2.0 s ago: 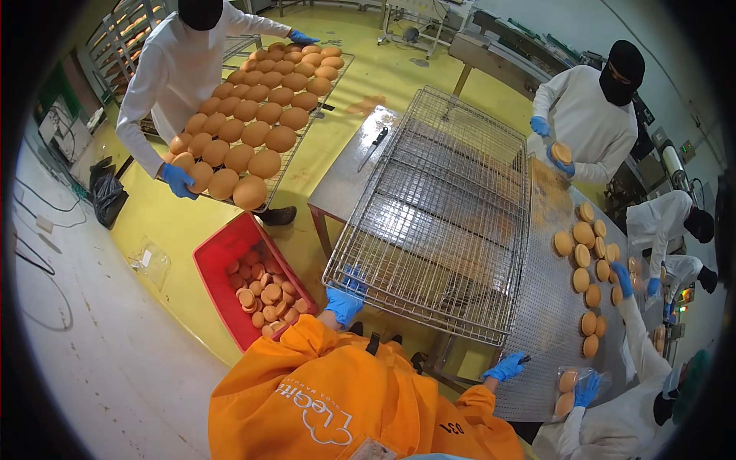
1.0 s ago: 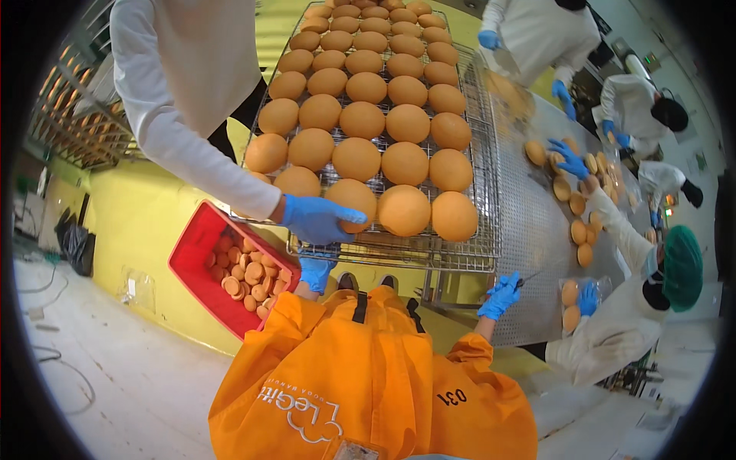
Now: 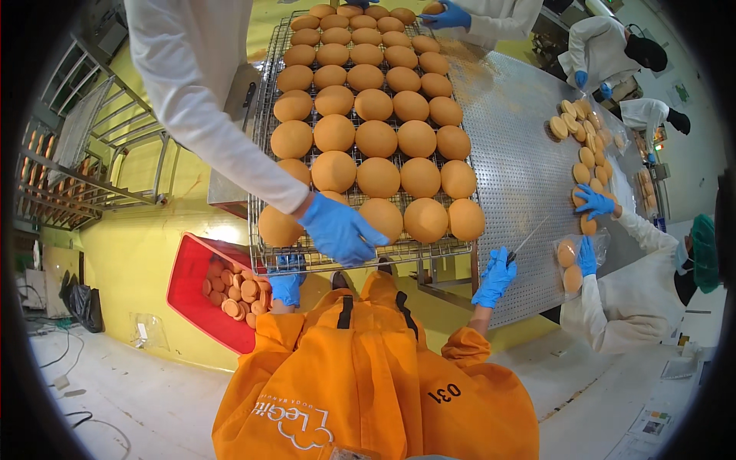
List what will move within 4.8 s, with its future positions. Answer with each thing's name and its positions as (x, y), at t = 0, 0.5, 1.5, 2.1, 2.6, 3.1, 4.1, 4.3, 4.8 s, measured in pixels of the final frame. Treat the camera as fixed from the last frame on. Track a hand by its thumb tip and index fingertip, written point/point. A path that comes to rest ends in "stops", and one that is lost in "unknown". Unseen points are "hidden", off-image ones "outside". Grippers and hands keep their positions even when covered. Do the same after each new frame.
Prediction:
black-handled knife: (515, 252) (515, 208) (460, 148) hidden hidden (406, 16) (304, 240) (382, 212) (353, 208)
wire rack of buns: (370, 121) (370, 121) (362, 121) (356, 115) (343, 121) (361, 129) stops
round golden bun: (279, 224) (279, 224) (279, 224) (279, 224) (279, 224) (279, 224) (279, 224) (279, 224) (254, 256)
round golden bun: hidden hidden (428, 38) (428, 38) (428, 38) outside hidden hidden hidden
left hand: (299, 249)/(289, 237) (252, 257)/(253, 254) (266, 229)/(256, 218) (261, 238)/(263, 228) (257, 251)/(264, 248) (257, 243)/(262, 237) (202, 281)/(196, 275) (261, 243)/(231, 219) (211, 243)/(263, 217)
right hand: (506, 248)/(495, 254) (505, 201)/(501, 208) (468, 172)/(472, 148) (432, 10)/(433, 13) (391, 4)/(394, 5) (410, 19)/(412, 14) (316, 268)/(308, 247) (376, 248)/(372, 225) (356, 236)/(348, 229)

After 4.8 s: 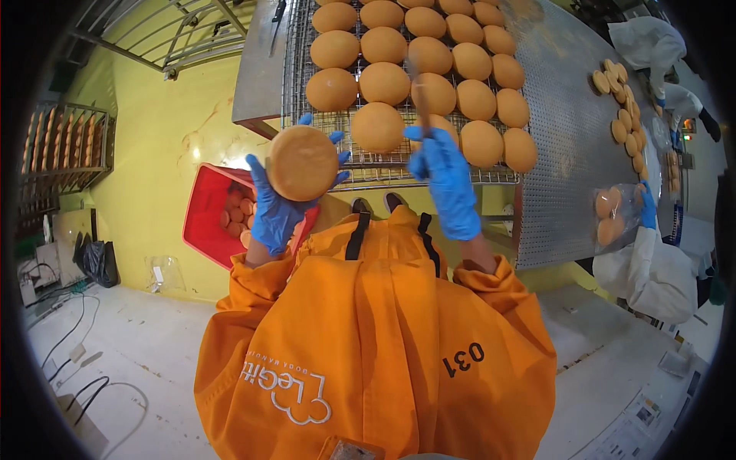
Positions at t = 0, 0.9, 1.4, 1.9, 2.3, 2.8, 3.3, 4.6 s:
black-handled knife: (423, 115) (340, 179) (339, 209) (542, 173) (492, 178) (398, 191) (401, 191) (435, 157)
round golden bun: (302, 163) (261, 211) (299, 187) (615, 127) stops
round golden bun: (377, 128) (377, 128) (377, 128) (383, 127) (400, 174) (381, 187) (367, 183) (600, 92)
round golden bun: (435, 136) (435, 136) (435, 136) (435, 136) (435, 136) (435, 136) (435, 136) (426, 167)
left hand: (247, 152)/(308, 125) (215, 227)/(232, 178) (292, 188)/(289, 162) (406, 134)/(370, 99) (357, 190)/(370, 133) (372, 210)/(331, 159) (335, 200)/(336, 154) (419, 179)/(386, 129)
right hand: (426, 145)/(414, 138) (333, 193)/(352, 196) (342, 204)/(347, 171) (559, 151)/(534, 141) (442, 194)/(443, 190) (413, 194)/(424, 193) (415, 190)/(432, 187) (451, 183)/(451, 184)

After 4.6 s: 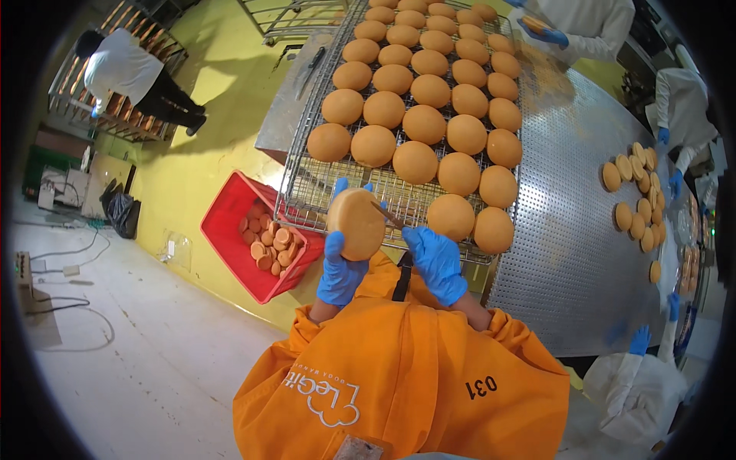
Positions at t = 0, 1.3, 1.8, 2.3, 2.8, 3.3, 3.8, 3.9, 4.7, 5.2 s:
black-handled knife: (393, 220) hidden (509, 238) (400, 238) (410, 243) (486, 291) (519, 261) (495, 266) (514, 262) (523, 260)
round golden bun: (355, 224) hidden (606, 193) stops
round golden bun: (450, 217) (453, 223) (430, 212) (373, 218) (393, 232) (536, 239) (616, 232) stops
round golden bun: (493, 230) (493, 230) (493, 230) (493, 230) (493, 230) (497, 225) (477, 239) (460, 230) (461, 223) (604, 211)
left hand: (335, 232)/(344, 186) (433, 254)/(426, 197) (408, 201)/(434, 190) (342, 220)/(360, 188) (360, 212)/(393, 204) (495, 262)/(508, 226) (452, 205)/(485, 218) (427, 196)/(470, 205) (425, 220)/(434, 197) (345, 157)/(327, 114)
right hand: (400, 247)/(404, 248) (456, 234)/(456, 220) (513, 232)/(494, 223) (405, 245)/(415, 248) (409, 248)/(424, 254) (523, 250)/(515, 236) (528, 253)/(505, 249) (507, 244)/(496, 244) (444, 240)/(464, 216) (531, 236)/(512, 231)

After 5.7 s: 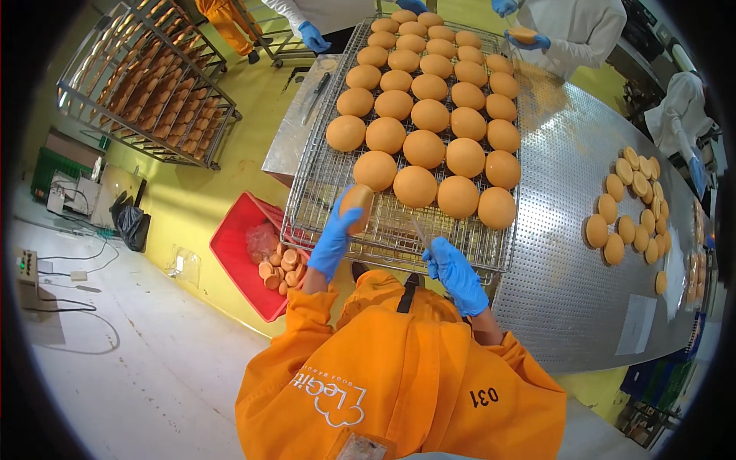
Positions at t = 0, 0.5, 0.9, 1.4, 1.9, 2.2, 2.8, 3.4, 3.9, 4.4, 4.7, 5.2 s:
black-handled knife: (423, 239) (405, 253) (389, 260) (382, 265) (406, 252) (459, 299) (474, 288) (396, 239) hidden hidden hidden hidden
round golden bun: (355, 208) (366, 243) (363, 254) (349, 247) (378, 248) (467, 239) (592, 201) stops
round golden bun: (375, 170) (375, 170) (375, 170) (375, 170) (375, 170) (375, 170) (355, 198) (365, 242) (447, 245) (598, 206) stops
left hand: (354, 214)/(350, 188) (337, 240)/(353, 207) (344, 256)/(343, 224) (332, 262)/(313, 232) (351, 252)/(359, 215) (443, 262)/(432, 199) (328, 195)/(362, 165) (338, 237)/(358, 198) (434, 244)/(432, 217) (355, 318)/(361, 317) (354, 308)/(356, 307) (355, 307)/(357, 307)
right hand: (433, 248)/(426, 256) (402, 264)/(417, 269) (390, 274)/(404, 274) (385, 281)/(390, 278) (407, 274)/(413, 262) (472, 251)/(472, 239) (491, 245)/(469, 253) (393, 252)/(401, 256) (436, 259)/(459, 237) (475, 331)/(475, 333) (484, 314)/(484, 314) (498, 311)/(497, 308)

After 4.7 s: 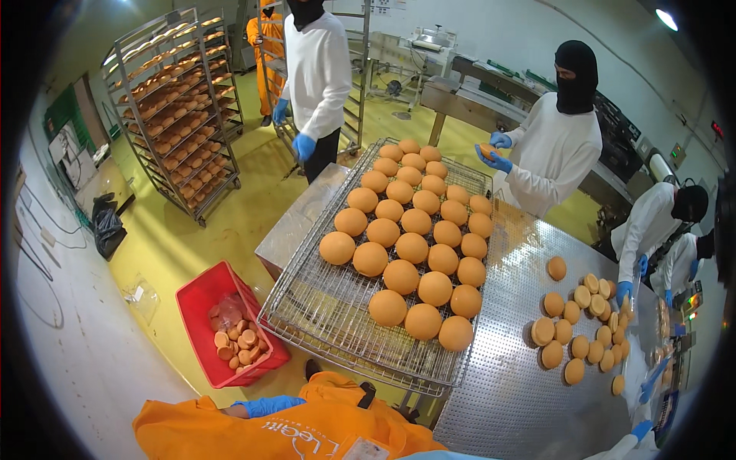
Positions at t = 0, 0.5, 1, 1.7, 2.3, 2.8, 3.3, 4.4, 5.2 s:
left hand: (311, 397)/(312, 398) (312, 398)/(313, 398) (318, 403)/(320, 402) (350, 399)/(350, 397) (327, 402)/(326, 398) (289, 416)/(283, 425) (285, 418)/(280, 426) (289, 419)/(298, 412) (329, 403)/(335, 401)
right hand: (432, 421)/(432, 422) (446, 419)/(446, 417) (494, 426)/(495, 420) (557, 434)/(559, 420) (569, 429)/(569, 418) (559, 427)/(567, 414) (561, 381)/(563, 365) (410, 424)/(407, 421) (391, 427)/(394, 420)

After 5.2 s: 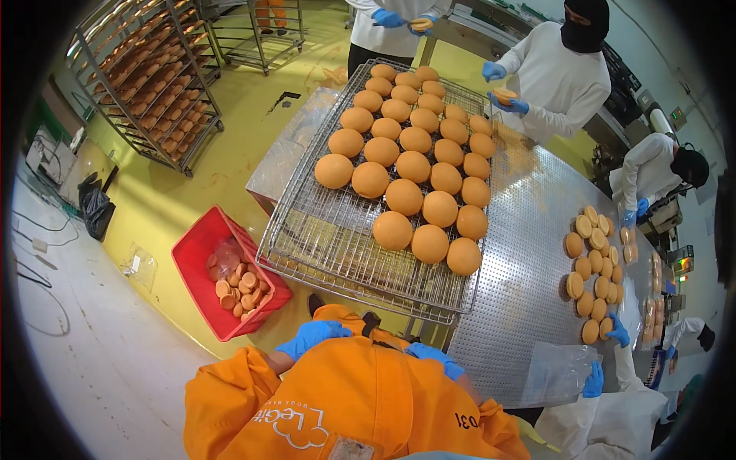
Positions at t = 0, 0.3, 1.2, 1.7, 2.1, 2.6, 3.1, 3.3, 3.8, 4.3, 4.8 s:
black-handled knife: hidden hidden hidden hidden (432, 277) (344, 293) (358, 283) (393, 276) (474, 340) (405, 307) (383, 284)
round golden bun: (392, 230) (392, 230) (392, 230) (399, 234) (366, 254) (349, 275) (365, 269) (383, 264) (566, 294) stops
round golden bun: (430, 244) (430, 244) (430, 244) (430, 244) (430, 244) (430, 244) (430, 244) (430, 244) (431, 244) (390, 274) (345, 275)
left hand: (339, 339)/(344, 336) (346, 336)/(345, 333) (316, 344)/(311, 352) (404, 249)/(408, 205) (328, 228)/(374, 222) (309, 254)/(340, 240) (313, 257)/(332, 237) (333, 253)/(344, 234) (433, 266)/(441, 223) (371, 271)/(394, 236) (335, 274)/(342, 234)
right hand: (403, 360)/(405, 352) (402, 357)/(404, 350) (404, 353)/(404, 351) (458, 285)/(441, 282) (435, 288)/(430, 289) (354, 291)/(366, 294) (361, 284)/(367, 285) (384, 284)/(391, 279) (502, 327)/(478, 313) (414, 309)/(414, 306) (380, 307)/(374, 296)

